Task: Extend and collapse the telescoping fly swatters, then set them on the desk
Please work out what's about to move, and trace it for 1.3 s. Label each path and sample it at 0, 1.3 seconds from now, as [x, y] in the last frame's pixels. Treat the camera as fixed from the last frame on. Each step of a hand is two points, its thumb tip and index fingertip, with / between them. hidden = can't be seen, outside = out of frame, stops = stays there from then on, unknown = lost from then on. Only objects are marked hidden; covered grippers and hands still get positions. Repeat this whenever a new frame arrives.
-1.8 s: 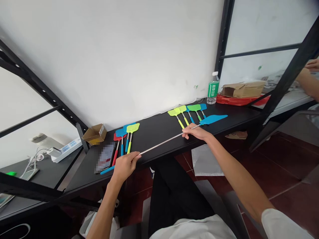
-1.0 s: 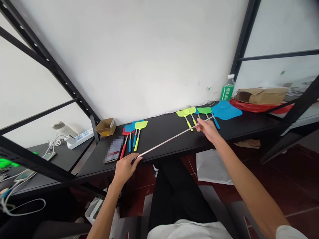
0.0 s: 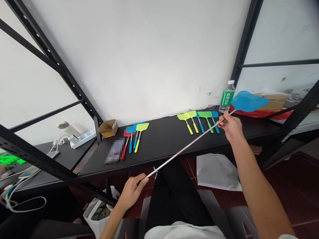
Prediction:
left hand: [147, 178]/[141, 187] [146, 182]/[148, 184]

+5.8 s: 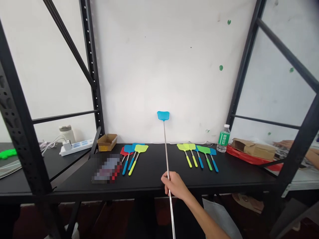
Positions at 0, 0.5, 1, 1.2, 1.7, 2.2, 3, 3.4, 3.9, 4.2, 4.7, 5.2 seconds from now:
blue telescoping fly swatter: [167, 166] [183, 173] [191, 182] [189, 185] [189, 157] [179, 146] [185, 150] [184, 152] [180, 153] [179, 154] [175, 157] [175, 158]
right hand: [162, 177]/[161, 182] [182, 153]/[177, 154] [190, 150]/[190, 161] [187, 151]/[188, 164] [195, 137]/[194, 147] [197, 129]/[195, 135] [203, 135]/[200, 143] [201, 136]/[198, 146] [191, 141]/[189, 149] [189, 141]/[187, 151] [177, 147]/[173, 158] [175, 150]/[173, 160]

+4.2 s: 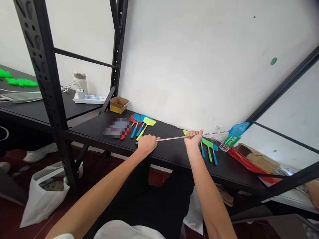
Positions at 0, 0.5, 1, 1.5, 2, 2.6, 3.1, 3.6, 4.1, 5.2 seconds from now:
blue telescoping fly swatter: [189, 137] [184, 138] [184, 139] [178, 137] [177, 136] [187, 147] [184, 144] [185, 144] [184, 144] [183, 146]
left hand: [159, 138]/[152, 143] [158, 138]/[151, 143] [159, 139]/[152, 143] [154, 139]/[151, 143] [156, 139]/[152, 142] [162, 147]/[157, 146] [162, 142]/[160, 143] [162, 141]/[160, 142] [162, 141]/[159, 142] [163, 144]/[161, 145]
right hand: [204, 129]/[198, 137] [189, 130]/[182, 138] [186, 132]/[182, 139] [169, 132]/[167, 140] [163, 133]/[161, 139] [198, 144]/[195, 146] [200, 144]/[195, 145] [207, 146]/[203, 146] [209, 147]/[206, 150] [204, 146]/[201, 147]

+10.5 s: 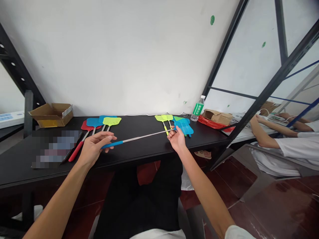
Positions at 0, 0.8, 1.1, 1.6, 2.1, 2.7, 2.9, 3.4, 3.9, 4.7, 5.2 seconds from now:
blue telescoping fly swatter: [149, 135] [151, 134] [151, 134] [148, 130] [162, 140] [161, 142] [160, 142] [157, 141] [156, 141] [154, 140] [153, 141]
left hand: [112, 138]/[113, 135] [116, 143]/[121, 140] [117, 142]/[122, 139] [111, 138]/[114, 138] [115, 149]/[119, 147] [121, 153]/[124, 151] [121, 152]/[124, 150] stops
right hand: [176, 125]/[173, 128] [175, 125]/[172, 129] [175, 125]/[172, 129] [187, 121]/[184, 122] [195, 130]/[194, 128] [193, 132]/[191, 128] [192, 132]/[190, 128] [188, 131]/[186, 127] [186, 130]/[186, 127] [185, 129]/[184, 126] [183, 129]/[182, 126]

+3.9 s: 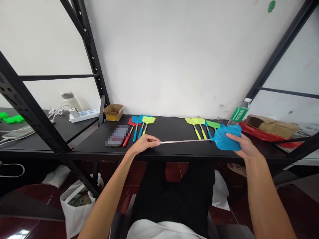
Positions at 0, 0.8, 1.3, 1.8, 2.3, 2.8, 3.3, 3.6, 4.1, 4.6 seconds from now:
blue telescoping fly swatter: [190, 141] [189, 140] [187, 140] [185, 140] [184, 140] [184, 139] [183, 139] [183, 140] [181, 140] [180, 140]
right hand: [224, 134]/[224, 131] [223, 133]/[222, 130] [221, 133]/[220, 130] [215, 132]/[213, 130] [215, 132]/[213, 130] [213, 132]/[212, 129] [211, 132]/[209, 129] [210, 132]/[208, 130] [207, 132]/[206, 130] [206, 133]/[204, 131]

